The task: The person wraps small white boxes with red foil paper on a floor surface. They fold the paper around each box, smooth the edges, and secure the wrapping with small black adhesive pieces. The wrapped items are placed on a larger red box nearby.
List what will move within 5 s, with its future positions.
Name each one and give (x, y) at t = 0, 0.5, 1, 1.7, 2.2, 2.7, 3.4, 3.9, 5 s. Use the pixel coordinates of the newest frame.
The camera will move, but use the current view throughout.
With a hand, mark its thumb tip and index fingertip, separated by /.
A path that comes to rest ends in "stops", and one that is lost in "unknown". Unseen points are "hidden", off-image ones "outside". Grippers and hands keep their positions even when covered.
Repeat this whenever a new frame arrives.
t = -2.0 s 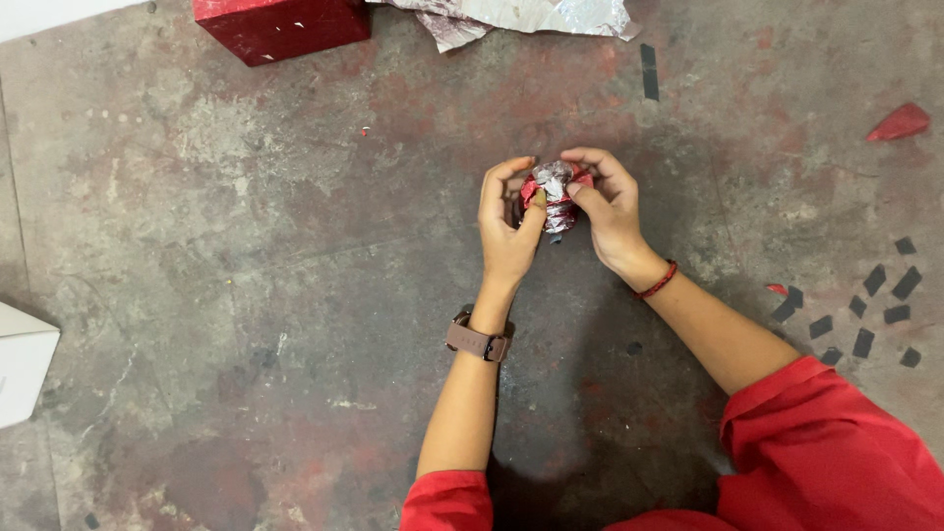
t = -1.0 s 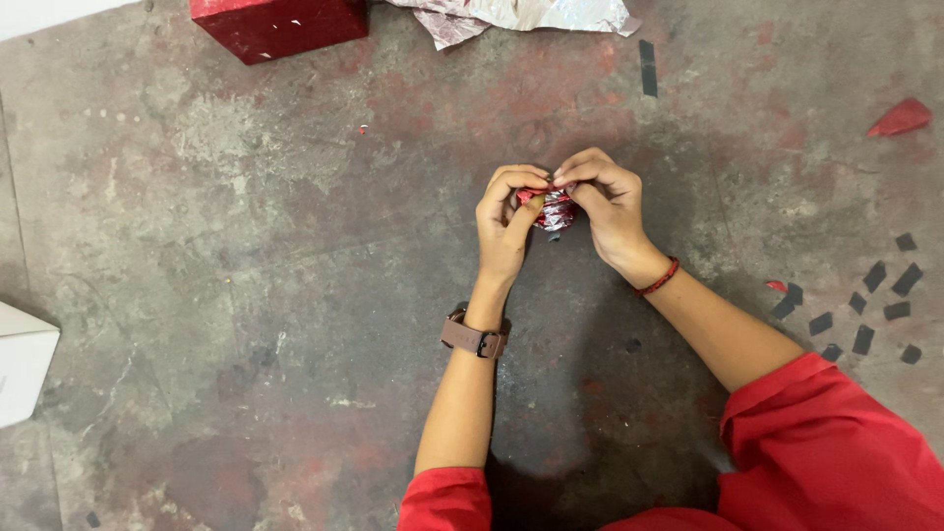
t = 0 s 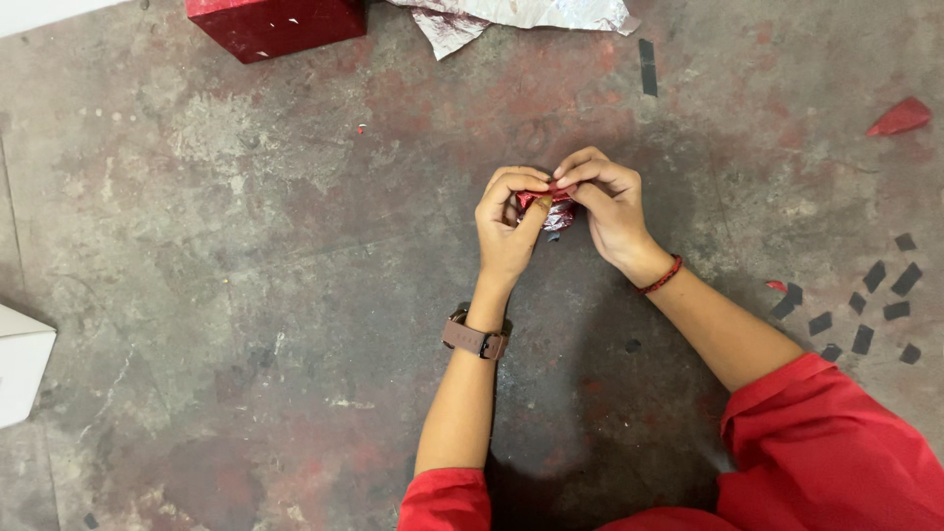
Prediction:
small box wrapped in red foil: (552, 204) (553, 204) (552, 202) (546, 195) (548, 195) (548, 197) (546, 195) (546, 193) (548, 185)
left hand: (547, 198)/(543, 186) (543, 196)/(542, 186) (542, 195)/(538, 183) (537, 194)/(533, 174) (537, 195)/(534, 178) (529, 190)/(532, 176) (523, 193)/(520, 167) (529, 197)/(529, 184) (542, 176)/(525, 161)
right hand: (569, 187)/(563, 183) (578, 198)/(565, 189) (562, 198)/(562, 188) (559, 182)/(557, 170) (559, 180)/(560, 172) (559, 182)/(560, 172) (559, 181)/(560, 172) (562, 182)/(559, 173) (588, 213)/(575, 174)

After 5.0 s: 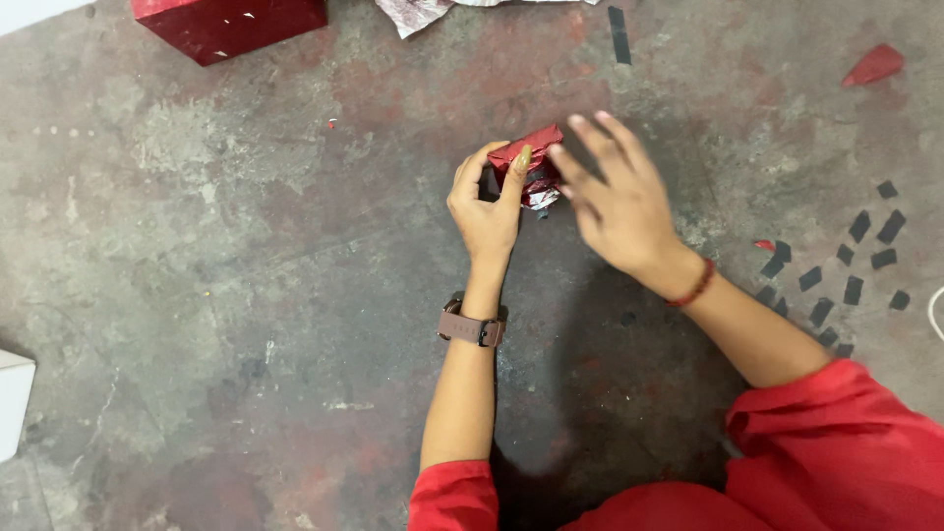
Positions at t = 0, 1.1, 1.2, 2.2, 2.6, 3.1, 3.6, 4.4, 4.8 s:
small black tape piece: (887, 189) hidden hidden (875, 185) (709, 174) (529, 141) (527, 150) hidden hidden
right hand: (574, 190)/(558, 150) (879, 210)/(889, 198) (877, 205)/(885, 194) (894, 204)/(892, 201) (731, 164)/(710, 159) (546, 136)/(543, 120) (545, 152)/(537, 142) (541, 161)/(537, 147) (535, 159)/(543, 145)

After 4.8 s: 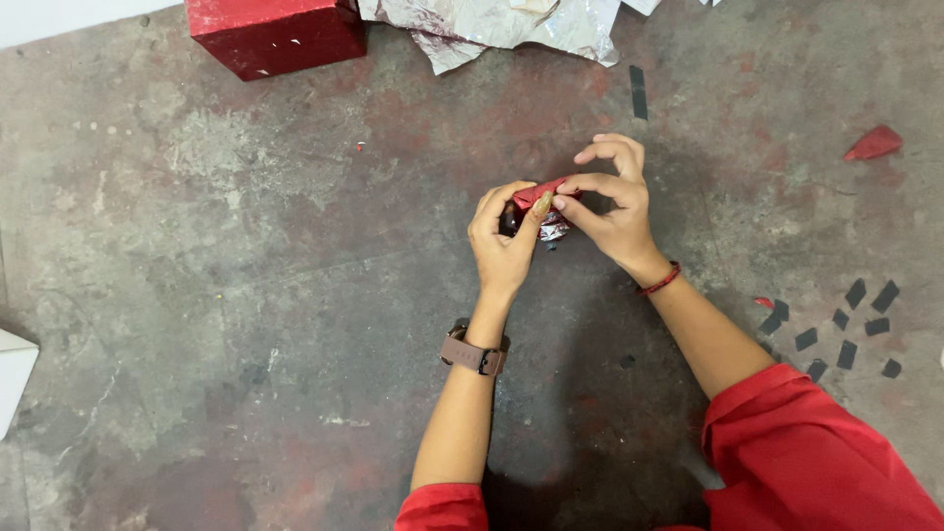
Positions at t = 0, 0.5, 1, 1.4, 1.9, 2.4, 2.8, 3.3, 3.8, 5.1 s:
small box wrapped in red foil: (543, 207) (545, 209) (548, 209) (549, 210) (542, 190) (518, 167) (558, 173) (547, 216) (551, 213) (544, 193)
small black tape piece: hidden hidden (559, 198) (561, 197) (526, 178) (477, 189) hidden hidden hidden hidden
left hand: (543, 201)/(530, 185) (544, 202)/(530, 188) (543, 203)/(530, 186) (546, 202)/(532, 186) (511, 196)/(504, 181) (492, 195)/(458, 164) (525, 203)/(498, 154) (537, 218)/(533, 179) (537, 220)/(530, 191) (536, 218)/(522, 200)
right hand: (556, 201)/(565, 190) (552, 212)/(561, 192) (561, 206)/(564, 188) (559, 208)/(562, 188) (597, 194)/(572, 136) (572, 207)/(586, 128) (586, 184)/(599, 146) (571, 210)/(563, 190) (569, 205)/(553, 199) (592, 196)/(583, 140)

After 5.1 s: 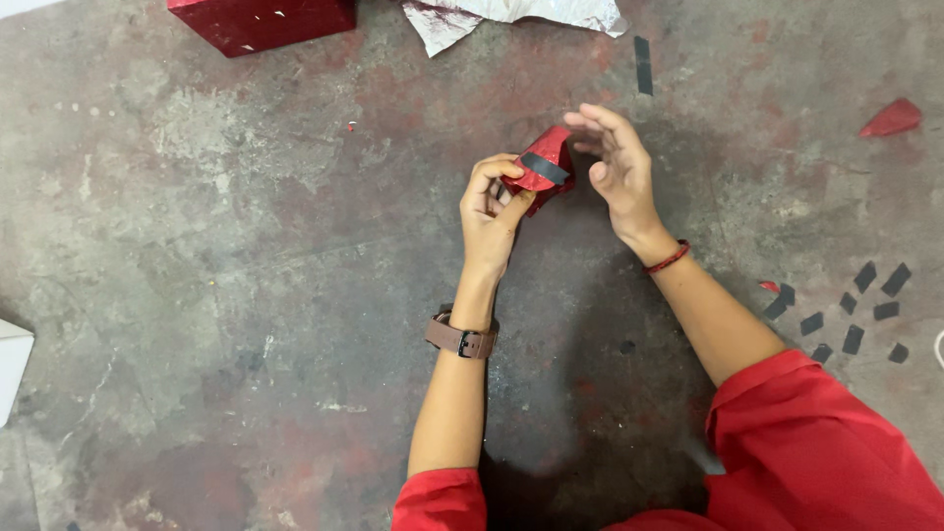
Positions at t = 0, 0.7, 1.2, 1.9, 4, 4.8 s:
small box wrapped in red foil: (541, 167) (543, 165) (536, 159) (530, 167) hidden outside
left hand: (533, 193)/(519, 173) (552, 185)/(522, 149) (538, 178)/(517, 155) (533, 172)/(488, 145) outside (464, 177)/(423, 141)
right hand: (591, 169)/(583, 109) (553, 176)/(562, 134) (552, 173)/(569, 127) (599, 136)/(595, 139) outside (509, 136)/(506, 104)

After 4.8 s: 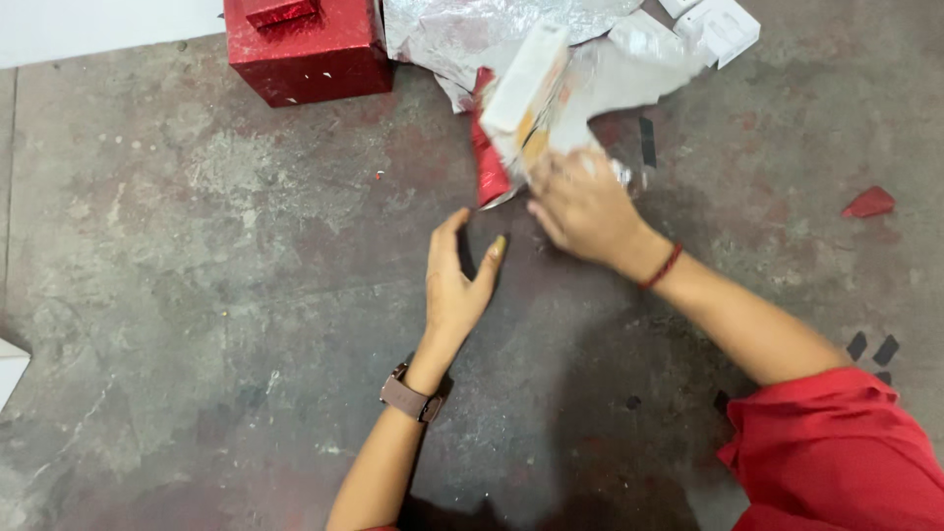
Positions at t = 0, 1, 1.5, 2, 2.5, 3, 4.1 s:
torn red and silver foil sheet: (568, 111) (592, 223) (580, 269) (564, 235) (557, 227) stops
white and orange carton: (527, 91) (609, 160) (607, 212) (677, 144) (720, 123) stops
small white box: (623, 81) (623, 81) (623, 81) (623, 81) (623, 81) (612, 76) (497, 247)
left hand: (497, 244)/(460, 209) (510, 262)/(495, 239) (541, 271)/(498, 220) (475, 249)/(470, 234) (478, 254)/(418, 237) (472, 253)/(450, 239) (461, 250)/(428, 235)
right hand: (538, 210)/(538, 182) (599, 207)/(590, 172) (605, 233)/(592, 169) (674, 161)/(692, 115) (696, 152)/(691, 126) (584, 100)/(646, 57) (519, 273)/(503, 229)

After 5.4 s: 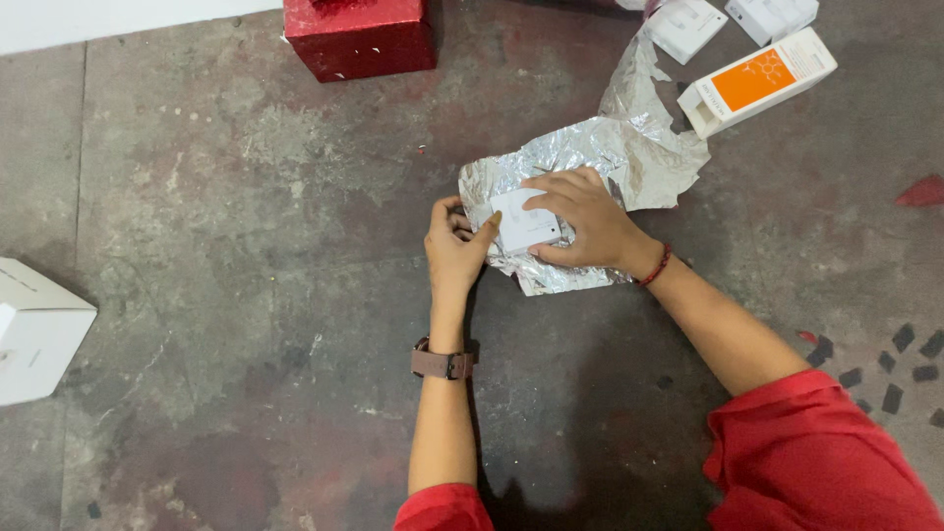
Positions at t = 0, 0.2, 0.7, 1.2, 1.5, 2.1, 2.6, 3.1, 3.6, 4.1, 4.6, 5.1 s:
white and orange carton: (757, 83) (757, 83) (757, 83) (757, 83) (757, 83) (731, 39) (615, 70) stops
left hand: (494, 218)/(467, 203) (499, 219)/(469, 201) (489, 220)/(472, 203) (504, 221)/(488, 199) (520, 222)/(510, 205) (522, 225)/(515, 207) (523, 225)/(516, 207) (523, 225)/(516, 207) (525, 225)/(517, 207) (509, 212)/(493, 176) (489, 228)/(499, 206) (526, 239)/(513, 198)
right hand: (535, 253)/(528, 211) (536, 254)/(527, 203) (538, 255)/(528, 201) (536, 256)/(520, 205) (559, 212)/(553, 167) (729, 88)/(735, 41) (700, 109)/(682, 74) (607, 159)/(634, 98) (581, 181)/(589, 145) (536, 256)/(534, 229) (532, 255)/(534, 228) (542, 243)/(538, 208)

